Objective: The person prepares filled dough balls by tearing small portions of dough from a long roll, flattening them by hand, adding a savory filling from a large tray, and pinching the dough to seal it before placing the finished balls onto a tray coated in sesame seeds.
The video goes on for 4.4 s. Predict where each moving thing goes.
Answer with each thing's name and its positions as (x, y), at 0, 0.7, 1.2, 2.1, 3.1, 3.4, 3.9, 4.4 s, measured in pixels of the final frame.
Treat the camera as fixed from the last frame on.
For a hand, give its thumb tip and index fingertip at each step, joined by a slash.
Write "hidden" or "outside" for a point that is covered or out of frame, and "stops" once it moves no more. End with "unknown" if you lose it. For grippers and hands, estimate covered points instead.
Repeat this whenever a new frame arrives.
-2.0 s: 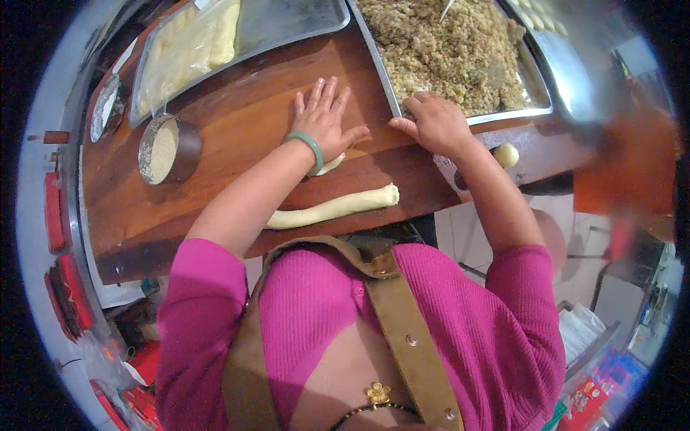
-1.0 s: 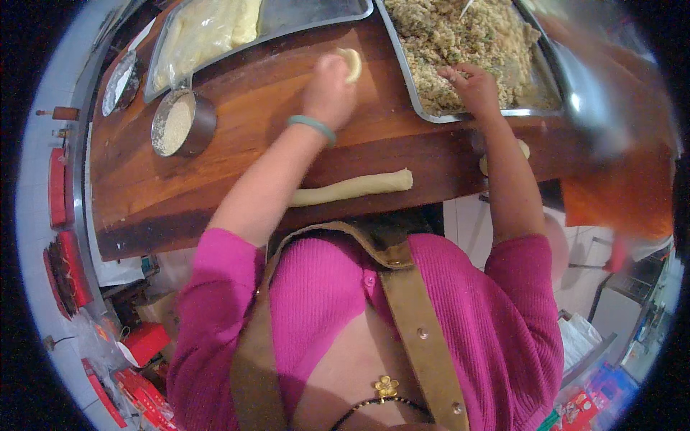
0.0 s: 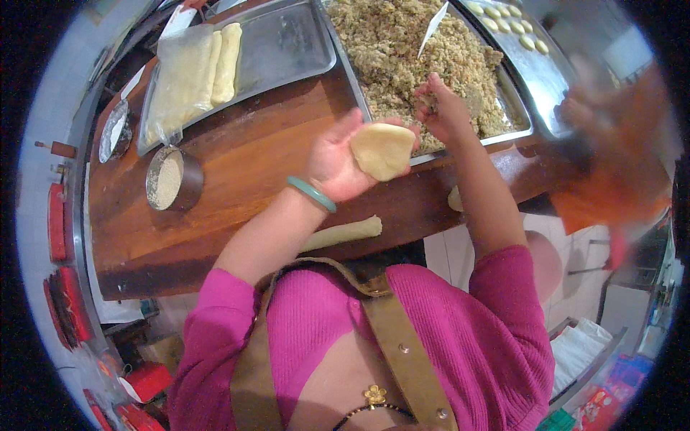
round dough piece / filled dough ball: (382, 150) (377, 106) (394, 95) (390, 118) (441, 133) (403, 98) (399, 121) (396, 141)
left hand: (350, 108)/(401, 115) (364, 77)/(383, 82) (390, 73)/(390, 78) (388, 86)/(398, 92) (425, 90)/(434, 92) (387, 76)/(402, 72) (362, 90)/(400, 115) (366, 125)/(405, 144)
right hand: (431, 77)/(425, 91) (415, 115)/(423, 93) (394, 117)/(400, 99) (389, 119)/(393, 89) (456, 96)/(423, 87) (427, 122)/(438, 89) (391, 130)/(400, 93) (374, 140)/(375, 119)

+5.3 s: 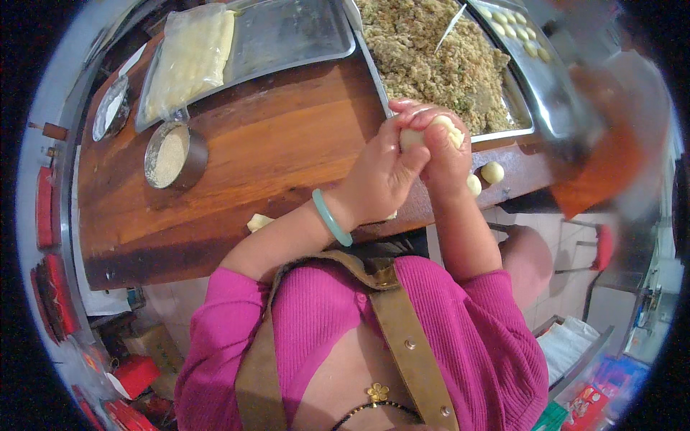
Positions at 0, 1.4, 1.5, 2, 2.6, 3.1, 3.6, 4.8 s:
round dough piece / filled dough ball: (427, 135) (426, 146) (426, 153) (435, 157) (408, 128) (376, 131) (370, 132) (355, 129)
left hand: (425, 145)/(426, 115) (436, 152)/(435, 130) (425, 145)/(427, 153) (438, 162)/(426, 146) (418, 142)/(404, 103) (366, 123)/(376, 106) (365, 116)/(371, 108) (331, 111)/(362, 115)
right hand: (436, 133)/(412, 115) (476, 124)/(420, 113) (470, 123)/(405, 115) (481, 137)/(426, 137) (430, 136)/(427, 116) (400, 131)/(401, 121) (386, 132)/(389, 120) (376, 137)/(381, 123)

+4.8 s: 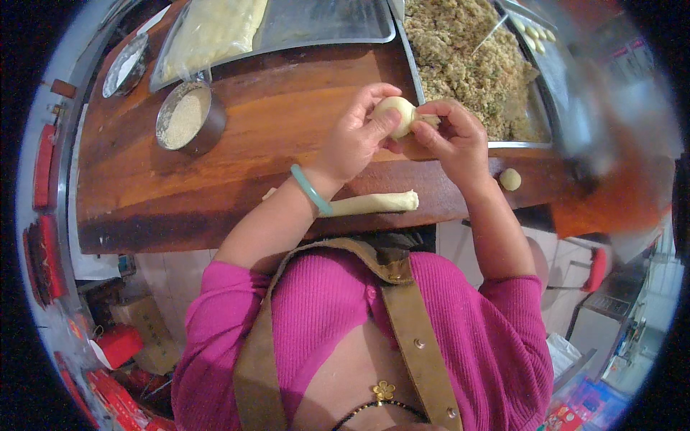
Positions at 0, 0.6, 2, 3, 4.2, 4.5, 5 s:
round dough piece / filled dough ball: (396, 115) (395, 124) (406, 138) hidden (531, 183) stops
long dough roll: (351, 205) (351, 205) (351, 205) (356, 200) (387, 200) (374, 201) (374, 201)
round dough piece / filled dough ball: hidden hidden hidden hidden (453, 130) (424, 147) (369, 136)
left hand: (378, 92)/(403, 102) (380, 99)/(403, 111) (386, 110)/(390, 113) (373, 212)/(371, 193) (430, 206)/(429, 209) (426, 164)/(422, 135) (367, 137)/(371, 128)
right hand: (414, 126)/(421, 113) (413, 126)/(417, 118) (427, 142)/(409, 122) (529, 181)/(534, 166) (446, 142)/(457, 137) (433, 157)/(442, 135) (399, 162)/(396, 146)

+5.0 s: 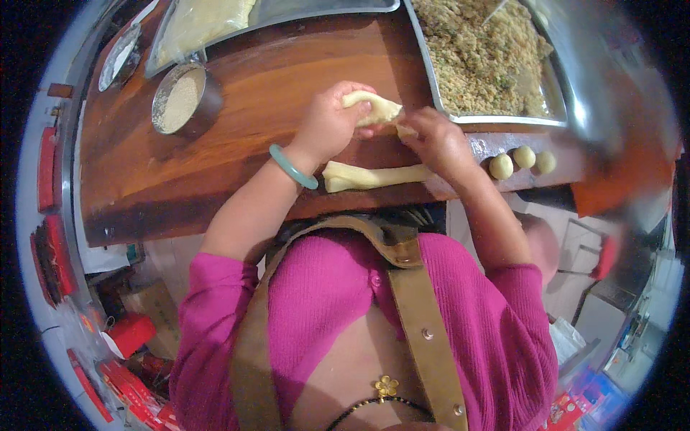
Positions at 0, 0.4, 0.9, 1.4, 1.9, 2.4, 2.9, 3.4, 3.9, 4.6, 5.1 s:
round dough piece / filled dough ball: (374, 107) (347, 125) (351, 133) (354, 140) (353, 134) (352, 127) (433, 140) (447, 128) (442, 92) (457, 52) (461, 60)
left hand: (372, 108)/(376, 98) (338, 131)/(336, 112) (375, 108)/(366, 71) (398, 112)/(380, 68) (400, 133)/(388, 82) (352, 121)/(342, 110) (441, 162)/(436, 151) (452, 108)/(463, 108) (444, 74)/(456, 74) (456, 26)/(457, 29) (467, 32)/(464, 37)
right hand: (408, 135)/(404, 117) (370, 123)/(372, 117) (409, 106)/(405, 92) (426, 112)/(438, 79) (424, 115)/(444, 110) (465, 68)/(462, 75) (461, 66)/(466, 62) (498, 54)/(484, 51) (476, 49)/(470, 60) (461, 74)/(470, 54) (467, 73)/(473, 60)

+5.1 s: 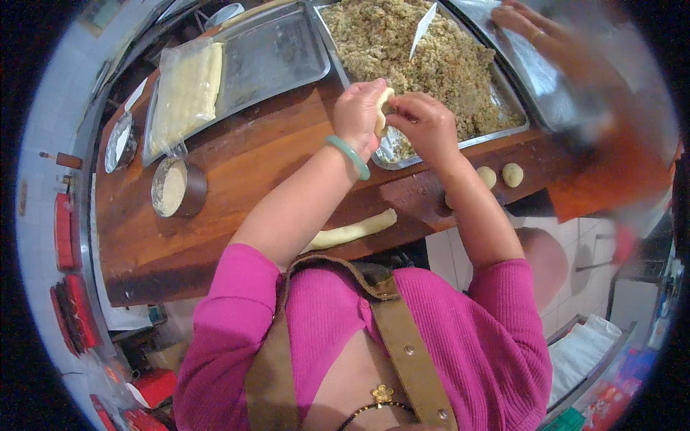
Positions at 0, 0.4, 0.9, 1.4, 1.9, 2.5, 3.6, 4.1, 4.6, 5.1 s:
round dough piece / filled dough ball: (382, 109) (377, 109) (374, 114) (395, 128) (414, 105) (389, 126) (371, 145) (378, 156) (368, 163) (365, 172)
left hand: (381, 80)/(381, 85) (373, 79)/(376, 84) (357, 85)/(377, 91) (397, 103)/(405, 105) (410, 76)/(416, 79) (364, 99)/(391, 106) (357, 156)/(378, 148) (359, 166)/(372, 138) (387, 197)/(368, 136) (382, 200)/(376, 153)
right hand: (390, 120)/(393, 104) (387, 117)/(388, 102) (411, 107)/(414, 95) (387, 136)/(390, 98) (482, 98)/(425, 86) (368, 149)/(383, 99) (367, 141)/(353, 131) (378, 150)/(353, 140) (383, 155)/(348, 134) (400, 154)/(337, 139)

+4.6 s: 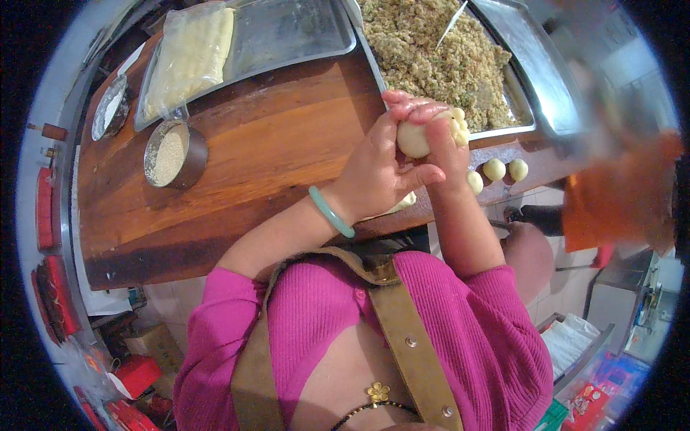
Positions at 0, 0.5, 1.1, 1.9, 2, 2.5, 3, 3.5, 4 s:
round dough piece / filled dough ball: (418, 137) (417, 145) (428, 155) (401, 126) (396, 129) (384, 137) (379, 129) (363, 128) (349, 122)
left hand: (436, 172)/(414, 112) (437, 173)/(421, 129) (421, 156)/(421, 137) (414, 145)/(396, 103) (411, 134)/(391, 102) (393, 132)/(387, 107) (365, 109)/(382, 112) (344, 98)/(369, 106) (315, 95)/(354, 108)
right hand: (444, 130)/(398, 106) (462, 131)/(390, 108) (470, 129)/(413, 130) (431, 127)/(421, 105) (423, 128)/(419, 105) (403, 131)/(404, 117) (395, 125)/(396, 115) (378, 128)/(381, 118) (366, 124)/(372, 115)

